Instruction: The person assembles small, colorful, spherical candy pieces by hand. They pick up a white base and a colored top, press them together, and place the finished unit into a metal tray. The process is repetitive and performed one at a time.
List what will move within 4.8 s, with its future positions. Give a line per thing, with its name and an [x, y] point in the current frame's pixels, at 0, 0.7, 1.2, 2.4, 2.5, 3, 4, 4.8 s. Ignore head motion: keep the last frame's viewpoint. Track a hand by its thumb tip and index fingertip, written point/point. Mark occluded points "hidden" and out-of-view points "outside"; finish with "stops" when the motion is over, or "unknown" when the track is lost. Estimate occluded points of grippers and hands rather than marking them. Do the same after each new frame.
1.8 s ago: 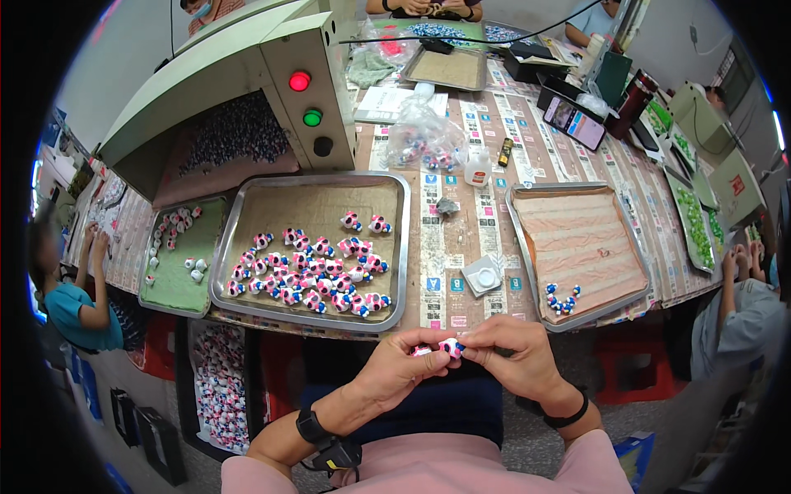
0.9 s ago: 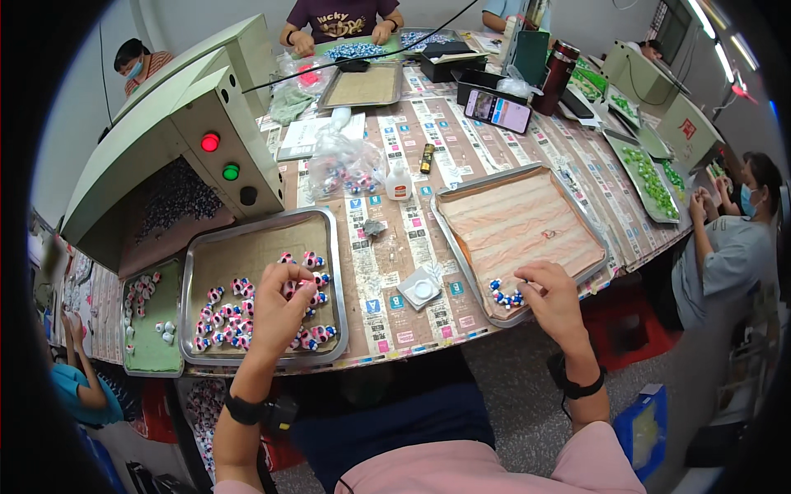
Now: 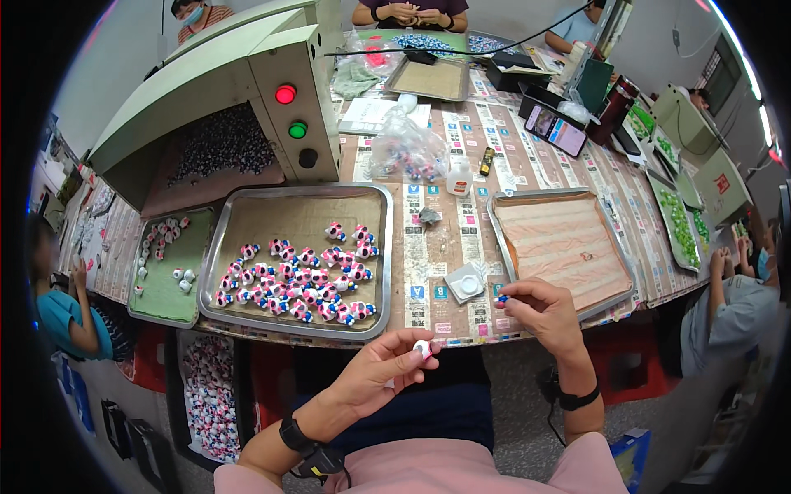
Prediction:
white and pink toy head: [423, 351] [427, 348] [439, 341] [433, 349] [433, 349] [314, 234] [306, 234] [306, 234]
small blue toy body: [503, 299] [475, 287] [452, 340] [444, 349] [444, 349] [324, 232] [315, 231] [315, 231]
small blue toy body: hidden hidden hidden hidden hidden hidden [503, 298] [472, 286]
left hand: [415, 352]/[432, 333] [425, 351]/[435, 334] [434, 346]/[443, 328] [431, 355]/[438, 337] [430, 354]/[437, 335] [316, 243]/[312, 233] [411, 337]/[432, 329] [427, 347]/[439, 332]
right hand: [509, 304]/[503, 291] [480, 289]/[479, 278] [462, 345]/[461, 333] [453, 356]/[450, 341] [452, 356]/[449, 340] [540, 300]/[542, 283] [508, 304]/[506, 292] [479, 288]/[477, 280]

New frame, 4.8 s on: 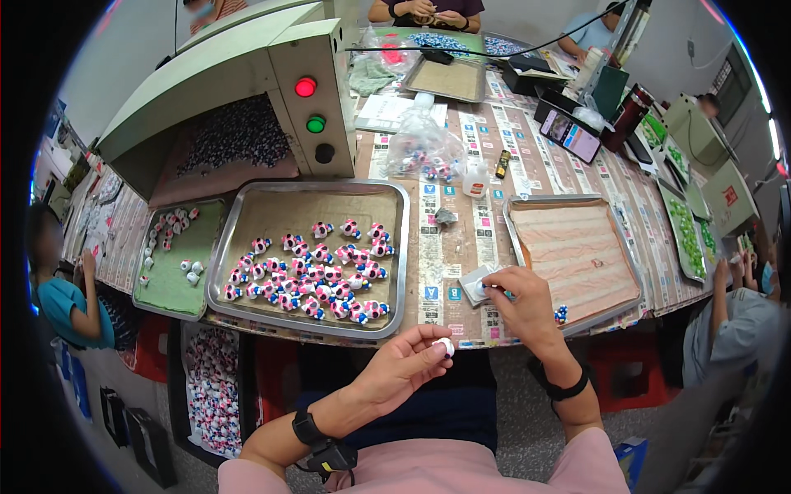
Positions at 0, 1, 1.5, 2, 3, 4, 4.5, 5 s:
white and pink toy head: [444, 348] [449, 350] [406, 298] [305, 221] [305, 227] stops
small blue toy body: [484, 288] [460, 351] [416, 297] hidden hidden hidden hidden hidden
left hand: [439, 348]/[452, 333] [445, 356]/[453, 339] [411, 306]/[413, 290] [298, 217]/[294, 205] [171, 245]/[150, 240] [150, 243]/[147, 233] [139, 240]/[144, 241] [289, 320]/[310, 321]
right hand: [492, 291]/[490, 282] [465, 356]/[464, 341] [470, 328]/[470, 302] [479, 337]/[476, 326] [463, 348]/[460, 339] [472, 354]/[471, 344] [564, 313]/[564, 306] [563, 298]/[555, 288]

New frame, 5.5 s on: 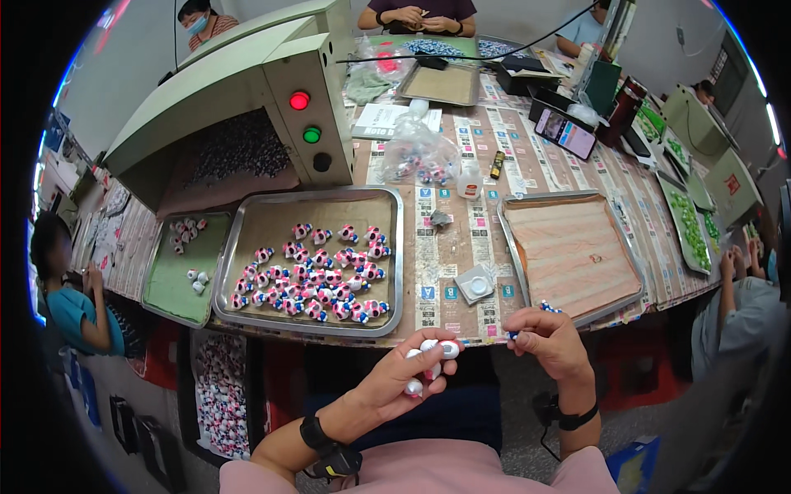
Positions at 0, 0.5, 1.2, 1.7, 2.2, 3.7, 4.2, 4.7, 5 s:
white and pink toy head: [429, 347] [428, 352] [426, 358] [425, 354] [427, 357] [256, 257] [430, 348] [439, 350] [437, 353]
white and pink toy head: hidden hidden hidden [409, 358] [411, 361] [245, 265] hidden hidden hidden
white and pink toy head: [413, 388] [408, 387] [412, 387] hidden hidden hidden [393, 378] [406, 381] [406, 383]
small blue toy body: [510, 336] [502, 316] [483, 283] [465, 335] [457, 352] hidden hidden hidden hidden
small blue toy body: hidden hidden hidden hidden hidden hidden [542, 300] [492, 293] [484, 282]
left hand: [435, 343]/[449, 336] [434, 350]/[449, 336] [436, 357]/[447, 343] [436, 353]/[445, 339] [443, 363]/[447, 344] [270, 263]/[272, 250] [420, 349]/[438, 335] [428, 347]/[441, 337] [429, 350]/[442, 339]
right hand: [516, 339]/[508, 326] [508, 317]/[499, 305] [492, 286]/[489, 279] [475, 340]/[473, 327] [465, 356]/[463, 342] [578, 303]/[577, 294] [543, 307]/[543, 294] [499, 300]/[495, 288] [489, 285]/[485, 277]

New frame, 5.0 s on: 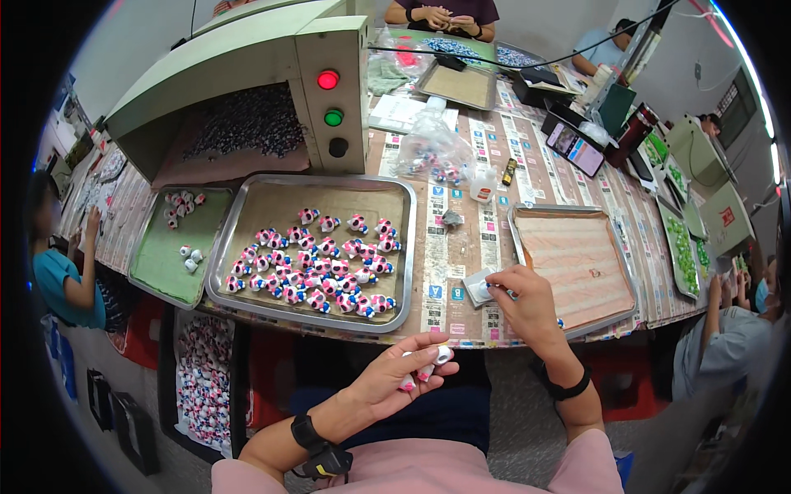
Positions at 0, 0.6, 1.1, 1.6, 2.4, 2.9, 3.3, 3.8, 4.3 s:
white and pink toy head: [442, 354] [445, 346] [450, 351] [450, 358] [231, 241] [239, 239] stops
white and pink toy head: hidden hidden [415, 357] [414, 358] [356, 328] [318, 305] [434, 344] [438, 352] [445, 348]
small blue toy body: [489, 287] [486, 295] [463, 350] [460, 357] hidden hidden hidden hidden hidden
small blue toy body: hidden hidden hidden hidden hidden hidden [517, 314] [490, 285] [484, 294]
left hand: [433, 350]/[445, 340] [432, 343]/[448, 333] [446, 354]/[454, 341] [451, 362]/[459, 352] [230, 242]/[228, 236] [339, 315]/[333, 301] [426, 340]/[444, 331] [430, 353]/[447, 337] [436, 350]/[451, 335]
right hand: [494, 289]/[491, 281] [492, 303]/[490, 292] [470, 354]/[466, 338] [467, 363]/[464, 346] [570, 317]/[570, 308] [546, 315]/[547, 305] [519, 319]/[516, 308] [496, 286]/[493, 278] [492, 297]/[490, 288]

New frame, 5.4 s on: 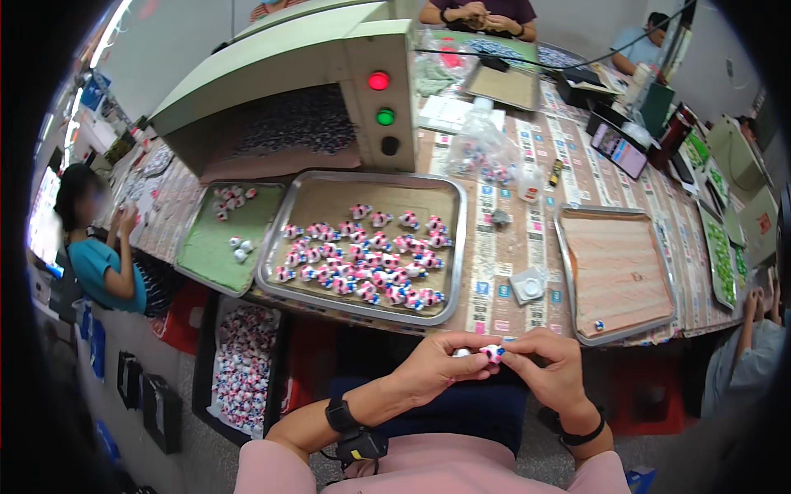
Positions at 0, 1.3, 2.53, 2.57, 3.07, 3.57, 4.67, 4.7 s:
white and pink toy head: [461, 354] [390, 313] [476, 344] [479, 344] [490, 344] [489, 353] hidden hidden
white and pink toy head: hidden [365, 347] [442, 379] [444, 379] [451, 380] hidden hidden hidden
small blue toy body: [599, 326] [595, 318] [534, 287] [535, 288] [506, 341] [499, 353] hidden hidden
left hand: [483, 356]/[497, 341] [385, 309]/[397, 300] [468, 341]/[479, 329] [469, 341]/[480, 329] [482, 349]/[491, 334] [483, 356]/[493, 343] [257, 256]/[259, 250] [253, 255]/[254, 249]
right hand: [506, 358]/[506, 344] [595, 324]/[596, 314] [539, 289]/[538, 283] [539, 290]/[538, 283] [514, 348]/[512, 335] [506, 354]/[503, 343] [540, 207]/[548, 186] [536, 202]/[544, 181]

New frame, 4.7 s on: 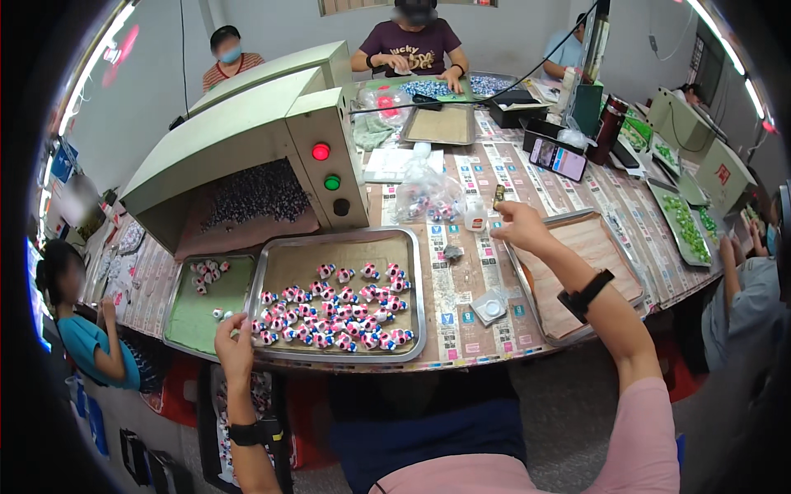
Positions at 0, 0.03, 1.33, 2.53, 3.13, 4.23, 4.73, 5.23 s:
white and pink toy head: hidden hidden [407, 443] [376, 416] [349, 409] hidden hidden hidden
small white glue bottle with red label: [476, 217] [476, 217] [521, 303] [514, 281] [488, 228] [472, 233] stops
left hand: [242, 322]/[243, 317] [238, 322]/[239, 316] [420, 421]/[427, 421] [383, 421]/[381, 403] [355, 409]/[354, 398] [298, 420]/[296, 408] [291, 421]/[286, 408] [292, 430]/[286, 419]
right hand: [492, 233]/[496, 211] [488, 229]/[492, 207] [531, 314]/[525, 294] [522, 292]/[514, 268] [485, 244]/[491, 218] [273, 213]/[287, 175] [277, 208]/[288, 188] [275, 209]/[283, 194]

